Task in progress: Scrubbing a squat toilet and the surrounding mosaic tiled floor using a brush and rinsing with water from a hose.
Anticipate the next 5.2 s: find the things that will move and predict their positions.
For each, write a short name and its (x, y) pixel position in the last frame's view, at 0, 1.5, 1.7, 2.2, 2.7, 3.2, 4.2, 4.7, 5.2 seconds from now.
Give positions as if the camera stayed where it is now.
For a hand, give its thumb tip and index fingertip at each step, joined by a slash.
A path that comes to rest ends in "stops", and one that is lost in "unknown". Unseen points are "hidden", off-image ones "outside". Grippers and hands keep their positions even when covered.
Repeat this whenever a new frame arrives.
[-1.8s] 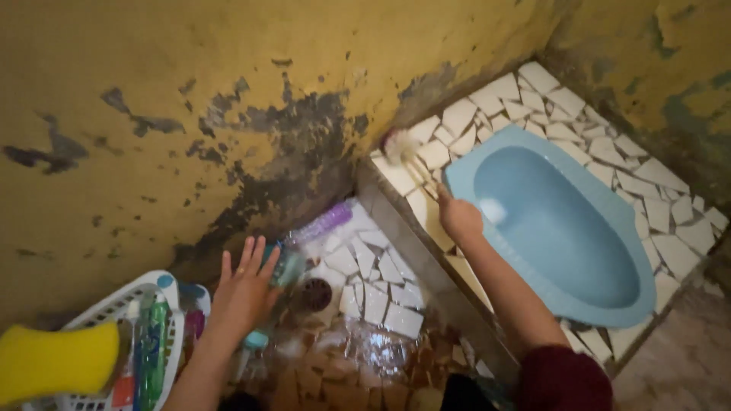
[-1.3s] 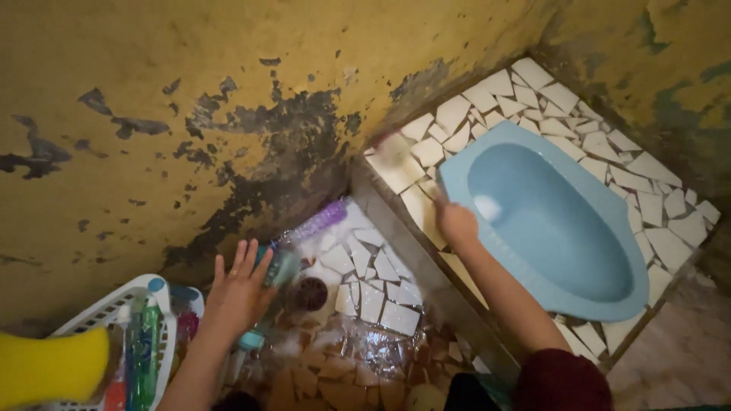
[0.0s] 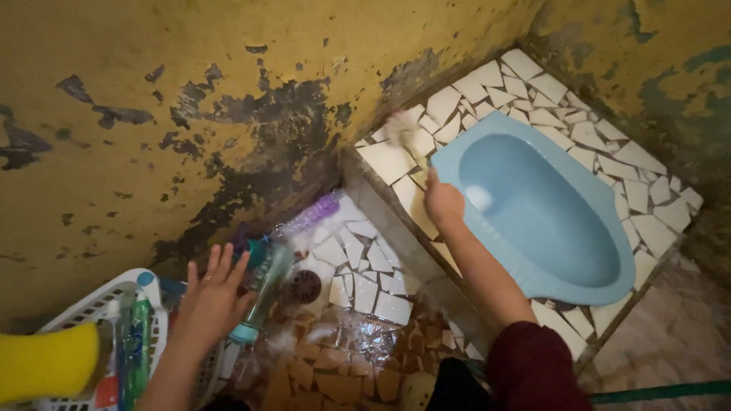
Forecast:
long-handled toilet brush with white and red bristles: (416, 153) (429, 175) (416, 197) (417, 219) (454, 243) (438, 208) (449, 157) hidden hidden
left hand: (253, 298)/(246, 254) (253, 309)/(246, 265) (250, 305)/(242, 262) (258, 306)/(256, 261) (269, 302)/(268, 258) (282, 301)/(284, 258) (265, 297)/(260, 260) (291, 266)/(279, 224) (288, 266)/(274, 227)
right hand: (435, 192)/(429, 172) (455, 203)/(456, 200) (455, 236)/(447, 216) (456, 260)/(452, 235) (501, 291)/(490, 262) (475, 255)/(463, 234) (448, 189)/(453, 194) unknown

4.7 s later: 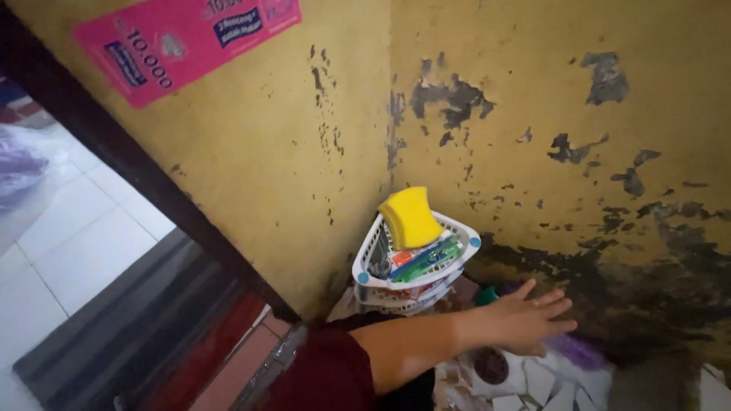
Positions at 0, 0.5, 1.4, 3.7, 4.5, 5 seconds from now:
left hand: (544, 355)/(577, 324) (536, 350)/(569, 320) (494, 337)/(530, 311) unknown

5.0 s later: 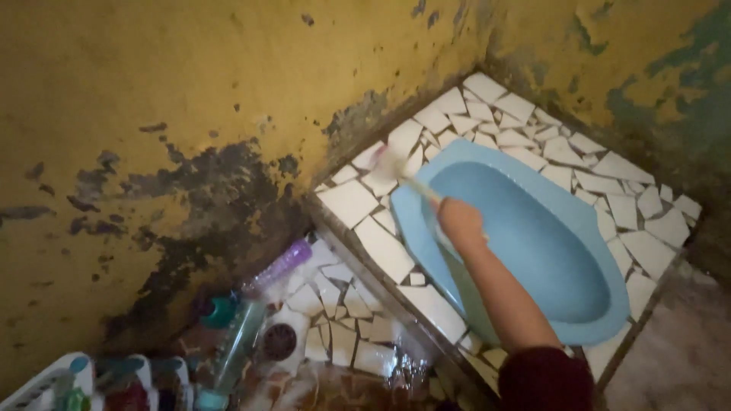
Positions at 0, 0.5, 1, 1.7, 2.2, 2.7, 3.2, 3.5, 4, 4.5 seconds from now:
long-handled toilet brush with white and red bristles: (412, 184) (392, 233) (487, 365) outside outside outside outside outside outside outside
right hand: (441, 209)/(450, 218) (432, 247)/(448, 256) outside outside outside outside outside outside outside outside

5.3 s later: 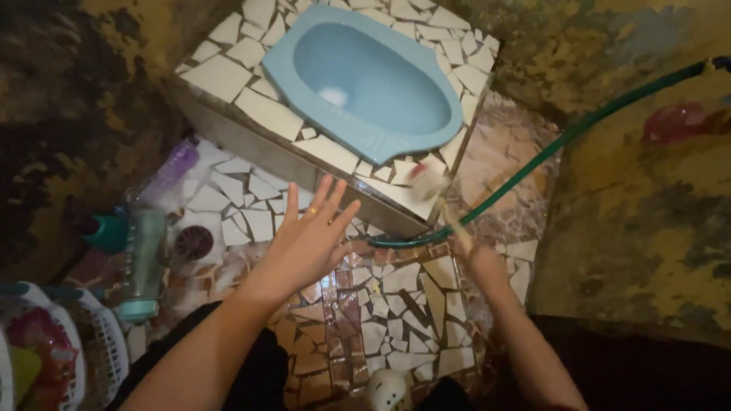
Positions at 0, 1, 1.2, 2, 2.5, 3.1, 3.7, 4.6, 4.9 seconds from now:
long-handled toilet brush with white and red bristles: (443, 208) (441, 192) (412, 211) (390, 192) (428, 205) (452, 205) (441, 230) (455, 193) (468, 204)
left hand: (347, 250)/(356, 206) (316, 214)/(317, 179) (319, 225)/(318, 189) (325, 219)/(326, 177) (316, 225)/(317, 178) (338, 241)/(343, 199) (349, 250)/(354, 212) (325, 243)/(328, 206) (317, 240)/(320, 204)
right hand: (460, 249)/(470, 261) (463, 238)/(467, 247) (439, 242)/(452, 256) (409, 215)/(422, 229) (447, 236)/(453, 246) (454, 247)/(466, 258) (477, 260)/(484, 269) (463, 232)/(470, 247) (469, 249)/(481, 253)

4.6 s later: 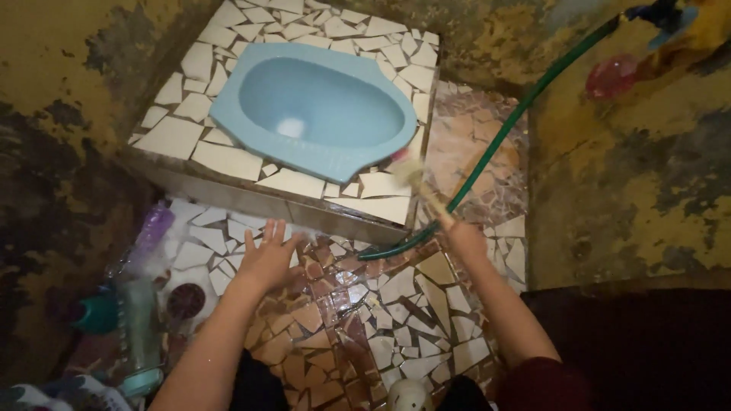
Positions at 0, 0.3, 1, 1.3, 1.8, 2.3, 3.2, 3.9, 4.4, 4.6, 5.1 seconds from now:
long-handled toilet brush with white and red bristles: (425, 192) (440, 199) (276, 179) (380, 213) (422, 194) (444, 181) (421, 228) (320, 284) (281, 279) (290, 245) (329, 304)
left hand: (304, 273)/(301, 236) (295, 273)/(292, 236) (285, 274)/(280, 236) (284, 278)/(278, 237) (308, 280)/(306, 242) (330, 282)/(326, 247) (305, 268)/(298, 233) (239, 253)/(213, 220) (237, 265)/(216, 227) (225, 271)/(201, 234) (189, 297)/(154, 262)
right hand: (441, 228)/(452, 240) (452, 243)/(465, 243) (302, 197)/(323, 208) (406, 233)/(420, 239) (441, 227)/(453, 234) (454, 221)/(463, 227) (462, 258)/(470, 261) (356, 297)/(362, 299) (315, 297)/(318, 298) (315, 285)/(319, 280) (362, 306)/(369, 299)

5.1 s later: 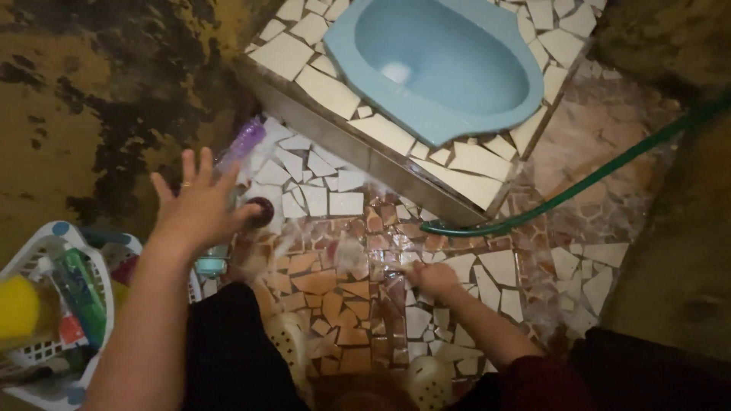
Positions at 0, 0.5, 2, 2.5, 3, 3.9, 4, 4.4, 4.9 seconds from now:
long-handled toilet brush with white and red bristles: (377, 261) (389, 238) (394, 229) (376, 206) (339, 241) (397, 234) (402, 226) (402, 268) (456, 253)
left hand: (260, 212)/(238, 170) (218, 277)/(193, 225) (239, 301)/(253, 277) unknown
right hand: (409, 275)/(418, 271) (413, 256)/(421, 258) (416, 251)/(429, 267) (392, 244)/(393, 251) (356, 255)/(365, 260) (426, 260)/(409, 246) (426, 250)/(439, 252) (437, 276)/(443, 287) (495, 285)/(498, 284)

